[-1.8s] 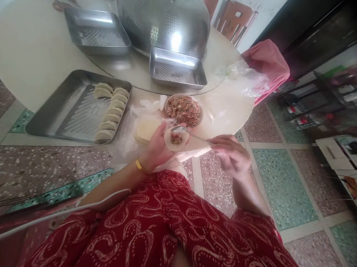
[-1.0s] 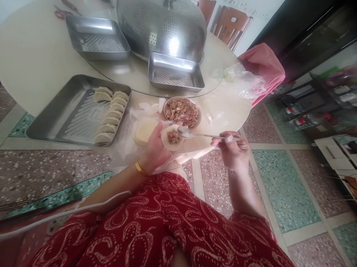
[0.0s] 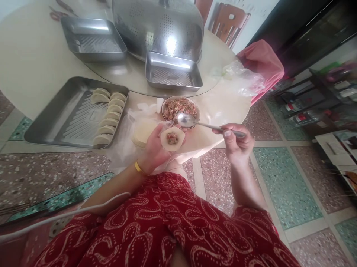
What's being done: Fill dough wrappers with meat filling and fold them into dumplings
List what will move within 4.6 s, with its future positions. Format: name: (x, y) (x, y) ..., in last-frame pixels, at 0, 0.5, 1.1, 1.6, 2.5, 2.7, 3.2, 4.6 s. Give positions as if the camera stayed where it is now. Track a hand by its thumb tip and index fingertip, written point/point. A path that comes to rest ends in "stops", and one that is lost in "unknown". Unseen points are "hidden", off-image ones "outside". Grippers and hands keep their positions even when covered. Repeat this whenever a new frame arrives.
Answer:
metal spoon: (211, 127) (189, 130) (197, 132) stops
dough wrapper with meat filling: (172, 139) (173, 142) (193, 154) (195, 145) (189, 140) (187, 138) (188, 138) (187, 133)
left hand: (164, 124)/(179, 124) (165, 128)/(184, 128) (190, 141)/(200, 146) (187, 126)/(204, 133) (180, 120)/(203, 127) (177, 120)/(199, 126) (178, 121)/(199, 126) (173, 114)/(197, 117)
right hand: (223, 131)/(221, 129) (197, 135)/(192, 134) (229, 119)/(221, 115) (250, 127)/(239, 116) (226, 160)/(209, 146) (237, 127)/(224, 121) (244, 129)/(229, 123) (201, 169)/(197, 154)

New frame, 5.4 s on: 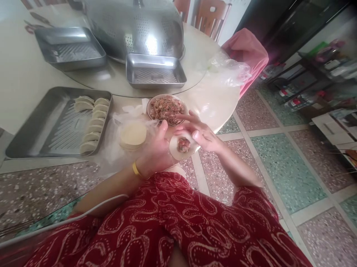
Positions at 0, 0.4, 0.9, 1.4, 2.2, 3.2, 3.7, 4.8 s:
dough wrapper with meat filling: (182, 145) (176, 133) (168, 127) (164, 126) (172, 128) (180, 138) (179, 141) (179, 148)
left hand: (166, 121)/(195, 131) (157, 116)/(185, 120) (139, 113)/(168, 104) (136, 114)/(162, 102) (144, 111)/(174, 105) (168, 117)/(189, 118) (180, 128)/(191, 124) (179, 144)/(190, 145)
right hand: (195, 134)/(175, 131) (173, 163)/(163, 138) (183, 158)/(169, 152) (171, 163)/(164, 156) (168, 167)/(163, 155) (187, 146)/(184, 145) (177, 150)/(176, 153) (180, 152)/(179, 152)

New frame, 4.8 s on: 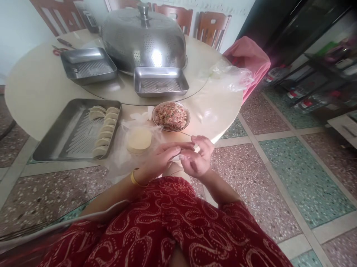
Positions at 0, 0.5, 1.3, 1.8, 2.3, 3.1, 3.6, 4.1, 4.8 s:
dough wrapper with meat filling: (182, 152) (184, 147) (174, 148) (168, 149) (164, 152) (165, 148) (160, 149) stops
left hand: (182, 148)/(192, 149) (184, 147)/(186, 127) (170, 148)/(170, 145) (164, 147)/(165, 148) (160, 146)/(161, 150) (161, 148)/(165, 145) (155, 148)/(155, 145) (154, 149)/(155, 152) (155, 151)/(154, 152)
right hand: (183, 155)/(182, 155) (182, 148)/(183, 138) (181, 148)/(174, 144) (174, 147)/(169, 145) (168, 152)/(164, 150) (168, 147)/(161, 140) (168, 147)/(163, 145) (164, 152)/(158, 143) (161, 153)/(156, 147)

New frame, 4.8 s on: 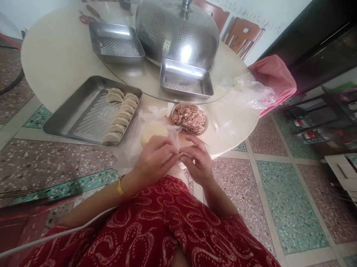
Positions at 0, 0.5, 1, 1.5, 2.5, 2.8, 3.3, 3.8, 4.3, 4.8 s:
dough wrapper with meat filling: (181, 155) (180, 155) (179, 154) (175, 157) (174, 154) (176, 157) (173, 153) (178, 151) (179, 147) (182, 150)
left hand: (177, 154)/(176, 155) (175, 150)/(175, 152) (175, 154)/(175, 153) (172, 152)/(169, 156) (175, 158)/(173, 153) (172, 156)/(171, 159) (178, 159)/(172, 150) (173, 147)/(174, 145) (180, 148)/(177, 141) (186, 155)/(187, 143)
right hand: (181, 157)/(179, 151) (183, 156)/(180, 151) (184, 155)/(180, 151) (179, 159)/(173, 158) (180, 156)/(176, 151) (180, 155)/(175, 152) (179, 154)/(174, 149) (189, 149)/(178, 138) (192, 154)/(192, 146) (191, 151)/(192, 148)

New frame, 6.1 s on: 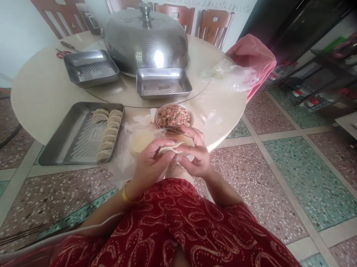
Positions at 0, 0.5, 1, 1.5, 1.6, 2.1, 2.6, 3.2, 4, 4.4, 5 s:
dough wrapper with meat filling: (170, 151) (171, 152) (171, 152) (176, 152) (176, 151) (178, 155) (179, 152) (181, 153) (184, 154) (185, 154) (187, 157)
left hand: (173, 154)/(173, 146) (174, 154)/(174, 147) (174, 151)/(174, 146) (176, 153)/(175, 147) (177, 154)/(177, 150) (179, 155)/(179, 151) (178, 151)/(181, 149) (184, 153)/(184, 151) (186, 149)/(187, 149) (187, 150)/(188, 147) (192, 156)/(193, 157)
right hand: (176, 156)/(172, 151) (180, 156)/(175, 150) (180, 155)/(178, 153) (185, 150)/(185, 146) (186, 148)/(186, 148) (187, 154)/(180, 154) (188, 153)/(187, 149) (190, 150)/(187, 150) (191, 154)/(189, 149) (192, 153)/(193, 154) (208, 140)/(189, 137)

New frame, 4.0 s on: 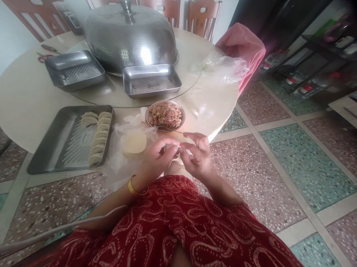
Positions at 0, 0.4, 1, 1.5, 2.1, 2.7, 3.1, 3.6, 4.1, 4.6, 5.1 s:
dough wrapper with meat filling: (174, 151) (175, 150) (179, 154) (177, 172) hidden hidden hidden hidden (194, 171) (190, 171) (190, 172)
left hand: (175, 146)/(177, 145) (177, 146)/(178, 144) (183, 152)/(185, 153) (189, 164)/(188, 164) (197, 174)/(195, 175) (190, 172)/(193, 168) (194, 175)/(192, 176) (193, 171)/(190, 172) (189, 168)/(191, 166) (189, 170)/(188, 170) (189, 173)/(191, 166)
right hand: (181, 150)/(178, 145) (183, 149)/(183, 150) (198, 134)/(179, 133) (190, 139)/(174, 136) (193, 142)/(176, 138) (196, 144)/(178, 139) (193, 146)/(178, 146) (198, 146)/(180, 142) (202, 146)/(183, 140) (198, 146)/(180, 141) (197, 147)/(178, 142)

